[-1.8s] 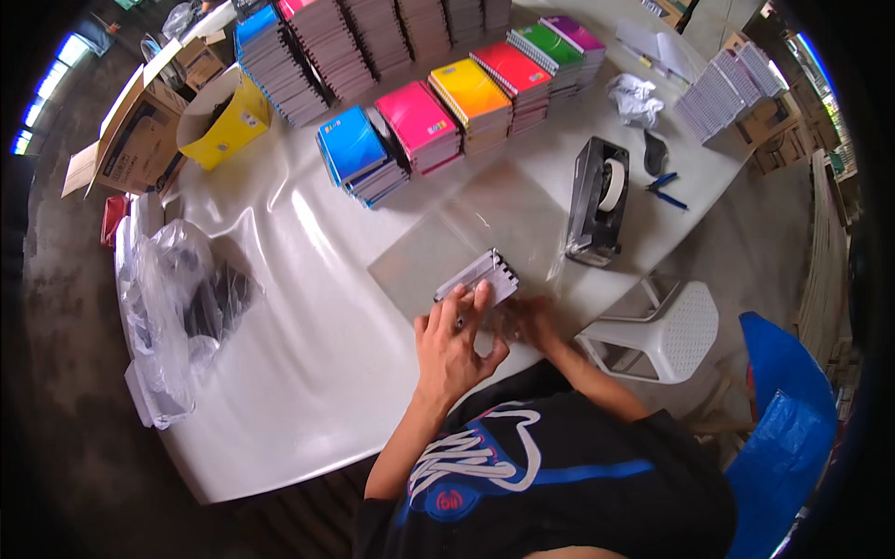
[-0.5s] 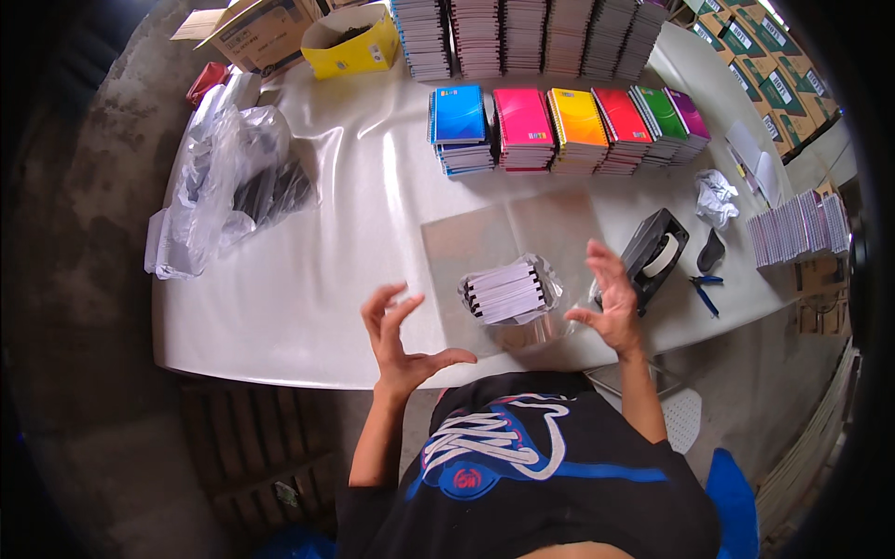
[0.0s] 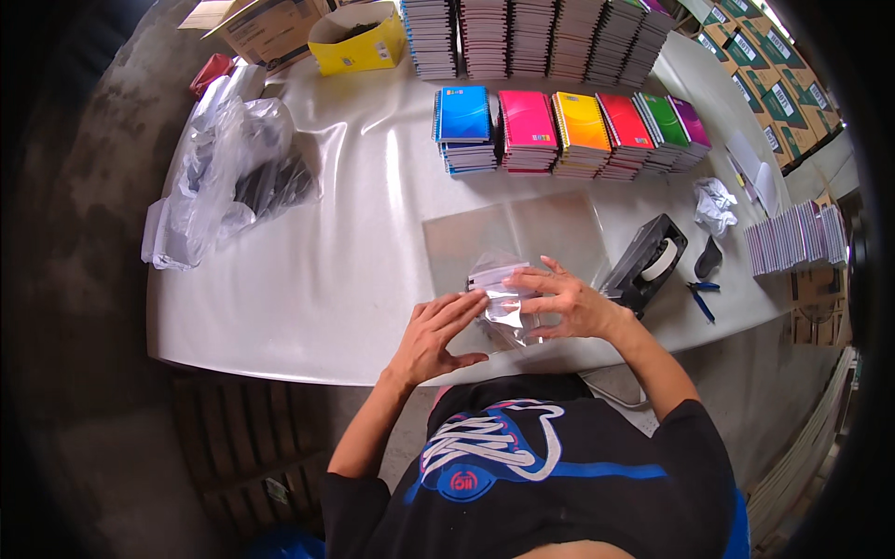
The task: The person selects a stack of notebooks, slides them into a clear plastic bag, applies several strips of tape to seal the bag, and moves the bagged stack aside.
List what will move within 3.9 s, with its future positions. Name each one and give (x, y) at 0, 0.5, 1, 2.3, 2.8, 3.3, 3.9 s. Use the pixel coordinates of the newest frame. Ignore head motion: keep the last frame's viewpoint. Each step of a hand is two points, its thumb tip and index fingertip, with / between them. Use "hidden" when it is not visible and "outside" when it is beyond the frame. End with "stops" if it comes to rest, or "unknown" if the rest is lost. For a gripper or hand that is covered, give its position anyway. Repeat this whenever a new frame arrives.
clear plastic wrap: (508, 307) (514, 305) (521, 307) (512, 309) (511, 304) (505, 297) (512, 290)
left hand: (483, 362)/(491, 300) (473, 335)/(495, 302) (464, 348)/(524, 306) (476, 343)/(511, 308) (509, 280)/(500, 270) (507, 283)/(476, 230) (498, 285)/(510, 269)
right hand: (537, 336)/(507, 310) (503, 260)/(497, 256) (639, 298)/(639, 304) (517, 316)/(506, 296) (502, 317)/(539, 236) (516, 292)/(515, 245) (513, 277)/(512, 260)

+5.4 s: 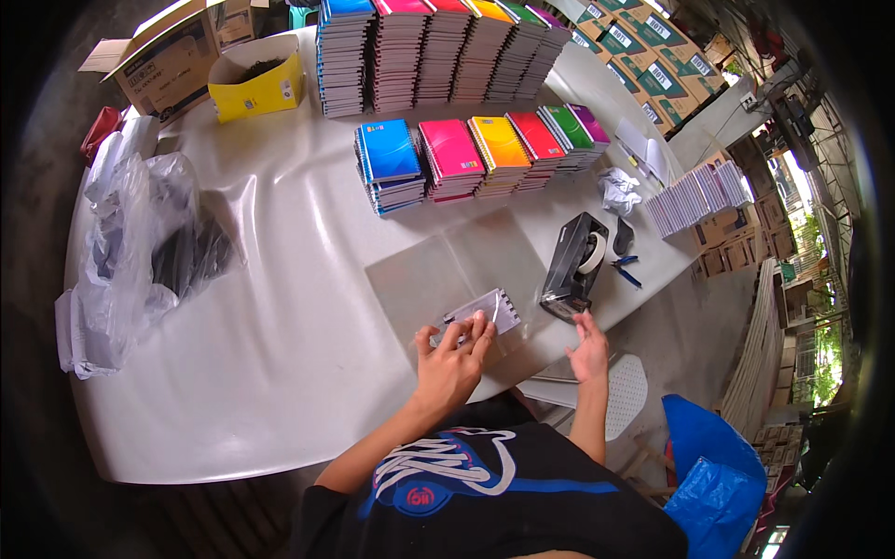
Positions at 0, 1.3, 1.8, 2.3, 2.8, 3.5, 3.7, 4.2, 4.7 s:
stack of spiral notebooks with purple cover: (484, 317) (468, 316) (549, 334) (694, 273) (717, 172) (723, 179) stops
clear plastic wrap: (487, 320) (472, 320) (556, 335) (697, 273) (717, 172) hidden hidden hidden hidden
left hand: (477, 344)/(489, 323) (469, 356)/(483, 316) (546, 412)/(593, 420) (590, 327)/(592, 258) (526, 319)/(485, 281) (499, 339)/(456, 312) (483, 349)/(434, 327) (392, 350)/(334, 328) (405, 248)/(354, 218)
right hand: (586, 315)/(581, 305) (469, 339)/(476, 357) (613, 330)/(565, 299) (705, 274)/(717, 250) (722, 177)/(720, 175) (700, 172)/(699, 166) (660, 194)/(654, 179) (468, 205)/(439, 155) (390, 197)/(379, 167)

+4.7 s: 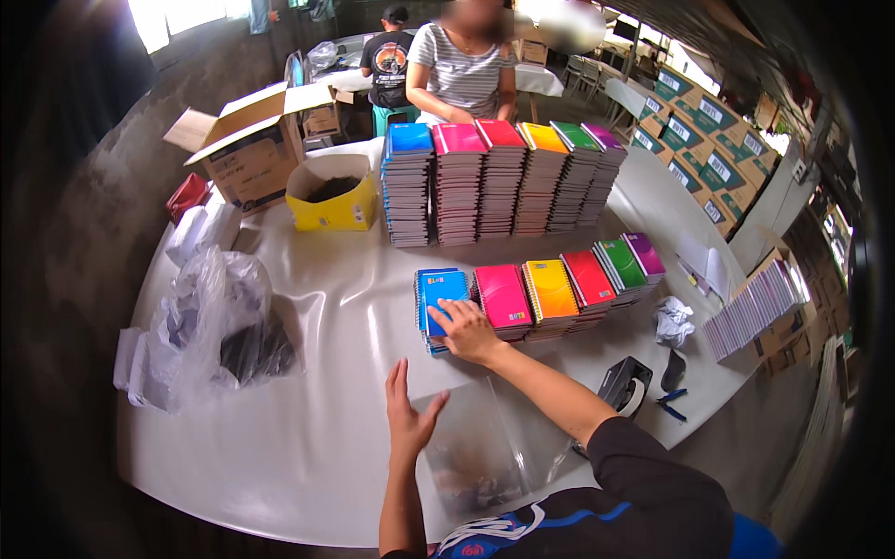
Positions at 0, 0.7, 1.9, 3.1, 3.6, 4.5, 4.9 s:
stack of assorted spiral notebooks with blue cover: (443, 298) (437, 295) (495, 383) (535, 382) (540, 387) (544, 378) (544, 376)
left hand: (444, 391)/(402, 357) (402, 285)/(377, 287) (462, 356)/(498, 347) (516, 375)/(539, 344) (507, 366)/(545, 346) (514, 359)/(544, 346) (524, 375)/(549, 348)
right hand: (441, 336)/(432, 307) (434, 313)/(430, 297) (562, 309)/(554, 292) (631, 289)/(627, 270) (610, 283)/(602, 265) (647, 275)/(648, 263) (646, 282)/(642, 253)

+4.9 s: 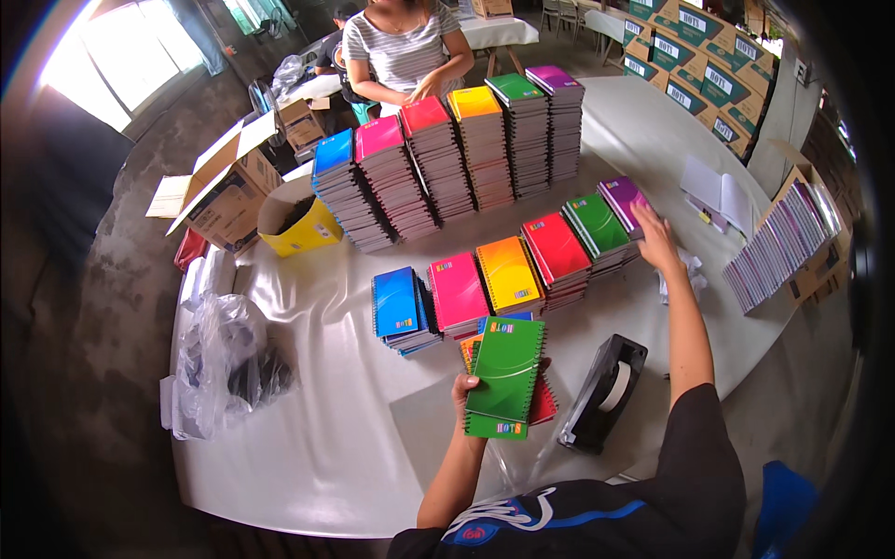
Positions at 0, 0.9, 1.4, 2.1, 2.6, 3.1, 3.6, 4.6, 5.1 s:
stack of assorted spiral notebooks with blue cover: (505, 375) (471, 414) (491, 397) (471, 396) (463, 419) (446, 427) (449, 421) (483, 401) (470, 393)
red spiral notebook: (557, 246) (557, 249) (557, 250) (520, 341) (514, 371) (508, 365) (478, 385) (482, 402) (494, 375)
left hand: (475, 379)/(513, 342) (419, 409)/(483, 368) (447, 396)/(488, 365) (436, 397)/(458, 364) (431, 424)/(460, 385) (415, 434)/(439, 400) (415, 425)/(438, 395) (445, 405)/(469, 381) (444, 408)/(482, 369)
right hand: (642, 237)/(630, 204) (573, 278)/(557, 260) (573, 273)/(565, 259) (517, 311)/(507, 283) (517, 341)/(518, 310) (508, 387)/(514, 351) (498, 359)/(486, 351) (525, 302)/(515, 290) (513, 428)/(498, 406)

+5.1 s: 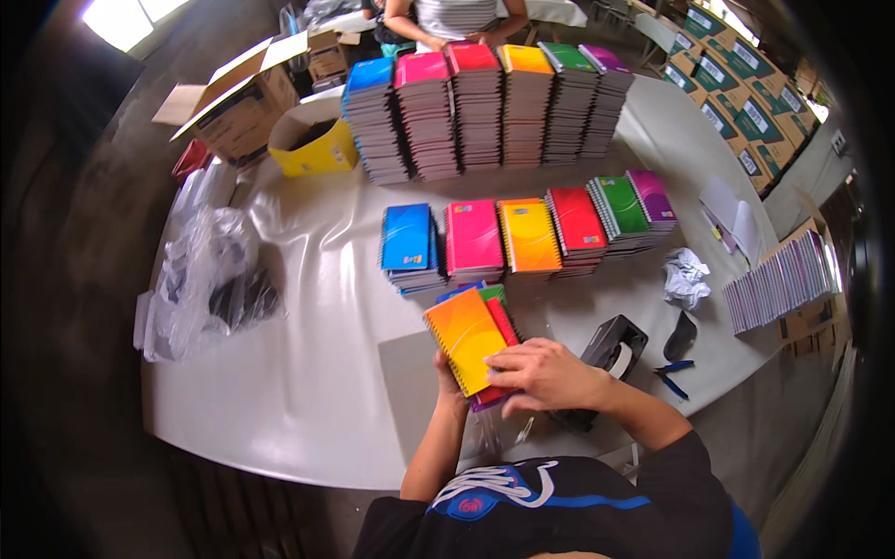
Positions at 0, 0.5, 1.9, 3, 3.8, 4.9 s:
stack of assorted spiral notebooks with blue cover: (471, 344) (467, 357) (466, 404) (483, 380) (492, 377) (464, 377)
red spiral notebook: (499, 330) (496, 374) hidden hidden hidden hidden
left hand: (442, 356)/(483, 323) (435, 367)/(475, 331) (428, 432)/(418, 368) (480, 409)/(429, 374) (438, 404)/(412, 384) (459, 408)/(426, 353)
right hand: (512, 387)/(501, 362) (676, 227)/(679, 211) (466, 433)/(489, 358) (481, 405)/(493, 366) (486, 389)/(488, 361) (455, 391)/(475, 363)

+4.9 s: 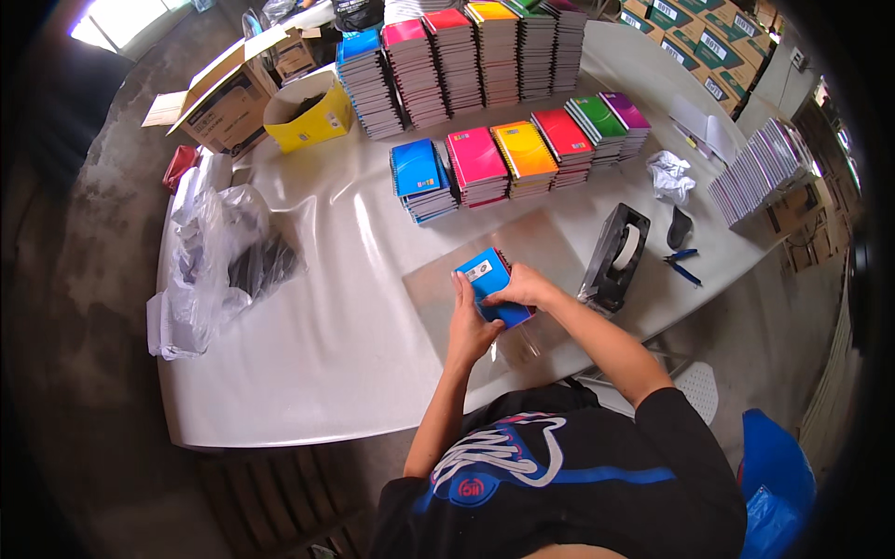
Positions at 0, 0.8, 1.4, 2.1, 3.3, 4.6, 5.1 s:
left hand: (494, 320)/(454, 269) (490, 316)/(478, 271) (502, 331)/(474, 281) (502, 326)/(485, 266) (517, 325)/(468, 282) (485, 314)/(466, 282) (484, 314)/(467, 283)
right hand: (488, 304)/(500, 278) (488, 295)/(513, 248) (528, 299)/(546, 272) (524, 311)/(493, 289) (492, 307)/(455, 289) (625, 308)/(622, 301) (629, 331)/(632, 326)

